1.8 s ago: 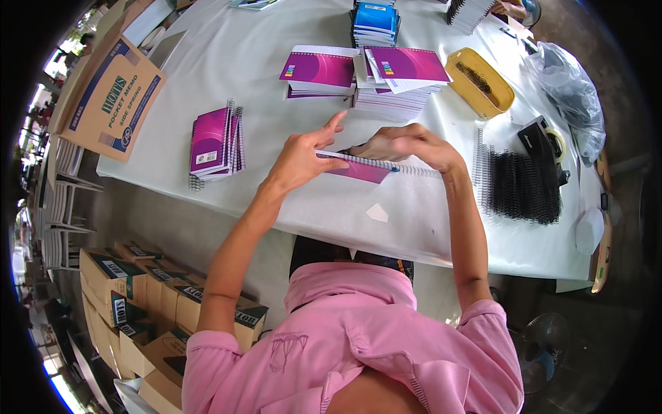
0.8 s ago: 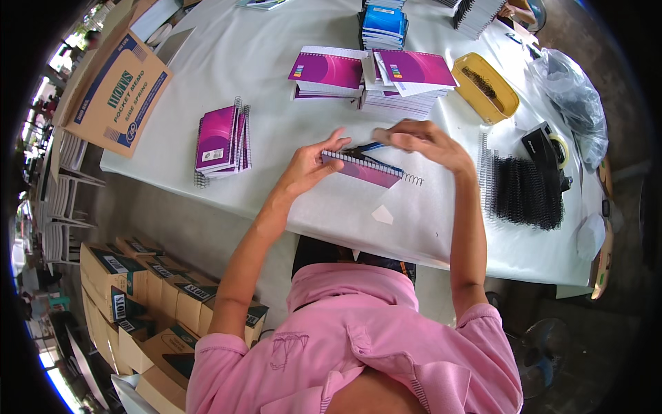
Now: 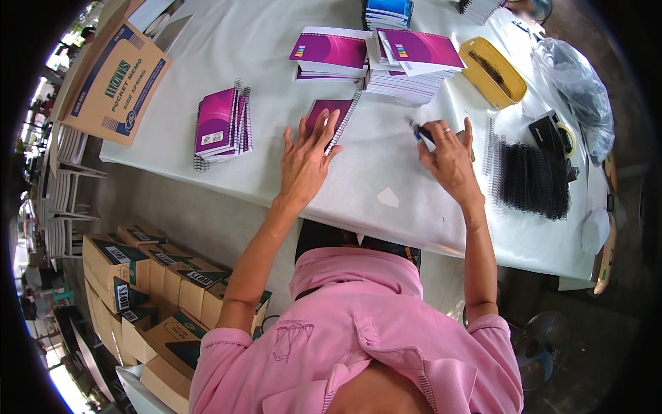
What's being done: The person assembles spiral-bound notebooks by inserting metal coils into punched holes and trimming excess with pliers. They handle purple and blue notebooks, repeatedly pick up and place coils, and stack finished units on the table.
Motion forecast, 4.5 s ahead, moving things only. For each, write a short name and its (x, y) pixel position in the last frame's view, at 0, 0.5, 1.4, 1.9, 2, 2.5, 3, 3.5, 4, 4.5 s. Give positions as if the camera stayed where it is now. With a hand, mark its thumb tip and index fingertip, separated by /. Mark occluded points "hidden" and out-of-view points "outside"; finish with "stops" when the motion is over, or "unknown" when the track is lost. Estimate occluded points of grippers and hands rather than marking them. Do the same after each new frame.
purple notebook: (329, 118) (337, 118) (224, 92) (222, 116) (216, 116) stops
purple notebook: (329, 50) (329, 50) (329, 50) (325, 45) (326, 51) (305, 111) (367, 172) (367, 173) (371, 175) (372, 171)
blue-handled pliers: (422, 132) (358, 155) (377, 130) stops
black spiral coil: hidden hidden hidden hidden hidden hidden hidden hidden (482, 122) (423, 173)
left hand: (341, 148)/(335, 112) (333, 150)/(337, 108) (175, 99)/(193, 72) (226, 99)/(219, 80) (249, 93)/(250, 76) (281, 89)/(302, 92) (351, 178)/(336, 120) (389, 190)/(394, 133) (385, 185)/(399, 154) (389, 180)/(396, 148)
right hand: (424, 145)/(427, 128) (361, 170)/(360, 147) (246, 107)/(240, 87) (337, 63)/(330, 49) (338, 65)/(329, 52) (324, 131)/(315, 106) (379, 180)/(390, 165) (367, 188)/(374, 170) (483, 128)/(487, 130) (418, 182)/(413, 168)

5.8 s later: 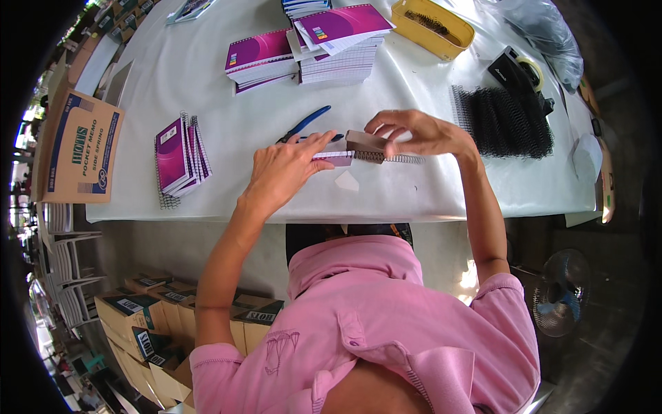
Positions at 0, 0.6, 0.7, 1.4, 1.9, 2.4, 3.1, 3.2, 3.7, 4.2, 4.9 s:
purple notebook: (319, 159) (320, 156) (319, 156) (321, 143) (327, 138) (329, 141) (332, 146) (335, 147) (241, 131) (251, 138) (270, 126)
blue-handled pliers: (306, 127) (306, 127) (306, 127) (306, 127) (306, 127) (306, 127) (306, 127) (306, 127) (293, 136) (306, 116) (299, 145)
brown block: (366, 145) (381, 108) (370, 127) (361, 118) (343, 122) (338, 116) (352, 104) (388, 90) (427, 86) stops
black spiral coil: (385, 157) (387, 164) (387, 157) (378, 136) (364, 133) (349, 133) (338, 137) (342, 137) (237, 124) (247, 140) (266, 116)
left hand: (329, 167)/(334, 131) (331, 165)/(335, 122) (331, 162)/(330, 116) (331, 148)/(325, 104) (327, 142)/(289, 80) (317, 141)/(277, 99) (312, 138)/(296, 103) (309, 132)/(307, 109) (232, 151)/(221, 127) (251, 150)/(247, 130) (260, 135)/(250, 115)
right hand: (380, 150)/(371, 135) (383, 137)/(375, 111) (381, 137)/(363, 121) (370, 123)/(350, 117) (356, 120)/(340, 113) (351, 116)/(336, 114) (361, 107)/(352, 103) (388, 109)/(383, 88) (303, 151)/(293, 121) (263, 138)/(257, 131) (307, 156)/(307, 133)

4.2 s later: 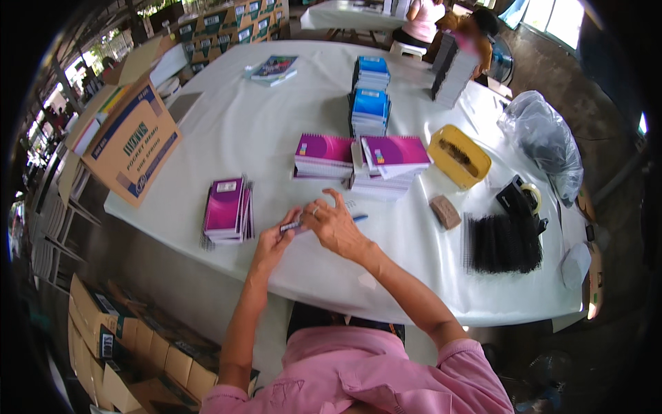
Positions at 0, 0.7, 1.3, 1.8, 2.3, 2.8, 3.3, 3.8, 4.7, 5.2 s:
purple notebook: (300, 223) (319, 219) (323, 215) (270, 190) (225, 204) stops
purple notebook: (324, 148) (324, 148) (324, 148) (324, 148) (321, 152) (333, 233) (357, 257) (355, 254) (354, 252) (350, 252)
blue-handled pliers: (350, 219) (342, 241) (324, 244) (327, 227) (362, 229) stops
black spiral coil: (295, 223) (317, 209) (322, 211) (277, 190) hidden hidden hidden hidden hidden hidden
black spiral coil: hidden hidden hidden hidden hidden hidden hidden hidden (460, 246) (401, 249)
left hand: (296, 232)/(294, 213) (310, 223)/(303, 202) (315, 229)/(310, 205) (266, 211)/(264, 179) (273, 209)/(265, 186) (318, 227)/(324, 202) (358, 256)/(353, 210) (373, 259)/(382, 227) (372, 256)/(377, 224) (373, 255)/(375, 224)
right hand: (310, 226)/(307, 219) (341, 252)/(346, 233) (325, 252)/(327, 233) (329, 233)/(336, 235) (326, 171)/(321, 161) (361, 229)/(378, 207) (359, 264)/(365, 257) (472, 216)/(476, 214) (460, 214)/(456, 209) (390, 254)/(387, 245)

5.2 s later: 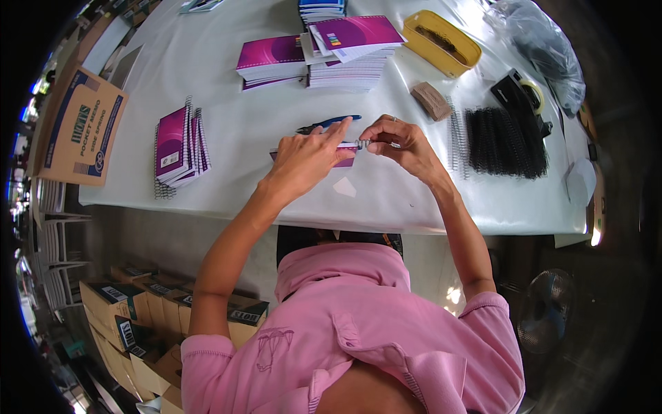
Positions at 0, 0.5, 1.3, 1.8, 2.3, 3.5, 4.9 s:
purple notebook: (319, 156) (316, 159) (309, 163) (302, 171) (326, 171) (327, 153) (323, 160)
brown block: (430, 101) (430, 101) (433, 104) (392, 118) (396, 121) (377, 128) (416, 153)
black spiral coil: (381, 145) (378, 145) (382, 168) (384, 176) (378, 162) (380, 142) (364, 148)
left hand: (348, 156)/(345, 119) (351, 155)/(344, 118) (358, 167)/(363, 130) (365, 182)/(382, 151) (346, 175)/(341, 124) (348, 156)/(330, 109) (341, 156)/(335, 135)
right hand: (368, 152)/(363, 141) (367, 152)/(366, 147) (442, 127)/(416, 89) (403, 137)/(404, 93) (407, 135)/(395, 118) (395, 124)/(374, 120) (356, 152)/(353, 144)

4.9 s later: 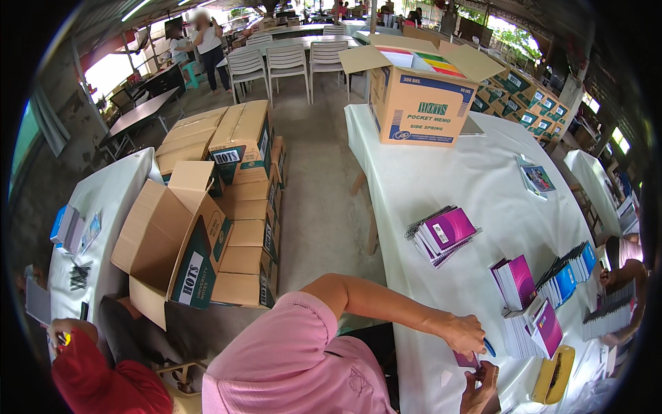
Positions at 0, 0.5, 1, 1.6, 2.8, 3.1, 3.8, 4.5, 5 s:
black spiral coil: (480, 375) (482, 374) (482, 376) (480, 375) (480, 377) (480, 377) (478, 380) (472, 389) (467, 388)
left hand: (465, 361)/(477, 350) (465, 362)/(475, 351) (465, 363)/(481, 359) (469, 365)/(479, 353) (470, 367)/(479, 359) (469, 366)/(476, 358) (470, 373)/(472, 358) (458, 376)/(470, 362) (451, 375)/(460, 368)
right hand: (475, 371)/(481, 367) (482, 373)/(483, 367) (480, 370)/(485, 366) (478, 367)/(482, 367) (480, 369)/(487, 361) (480, 370)/(485, 361) (481, 373)/(484, 367) (494, 408)/(501, 392) (476, 411)/(490, 392)

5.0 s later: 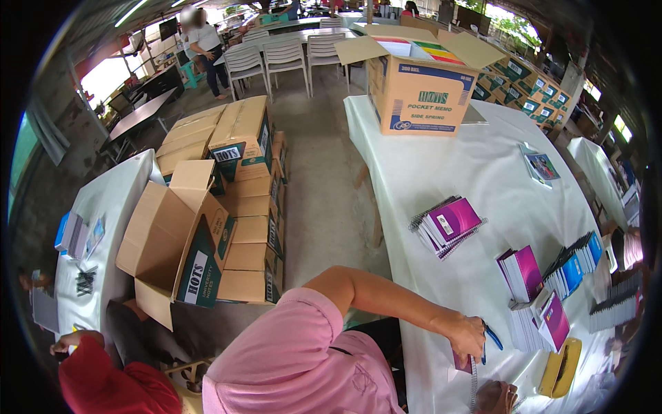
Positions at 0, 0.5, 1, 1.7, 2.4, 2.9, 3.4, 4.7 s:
purple notebook: (462, 354) (453, 345) (455, 338) (463, 346) (466, 337) (473, 333) (474, 334) (472, 340)
brown block: (490, 396) (503, 361) (509, 359) (498, 362) (496, 351) (494, 339) (498, 336) (498, 331)
black spiral coil: (475, 381) (466, 383) (464, 385) (473, 381) (474, 369) (481, 355) (483, 345) (478, 343)
left hand: (458, 369)/(467, 360) (453, 366)/(474, 369) (451, 351)/(489, 347) (458, 354)/(496, 332) (463, 348)/(502, 325) (469, 341)/(509, 293) (474, 336)/(500, 283) (469, 330)/(491, 296)
right hand: (484, 404)/(498, 385) (500, 379)/(511, 353) (486, 372)/(504, 356) (499, 375)/(490, 353) (491, 365)/(487, 342) (489, 350)/(486, 334) (494, 345)/(489, 332) (491, 343)/(489, 329)

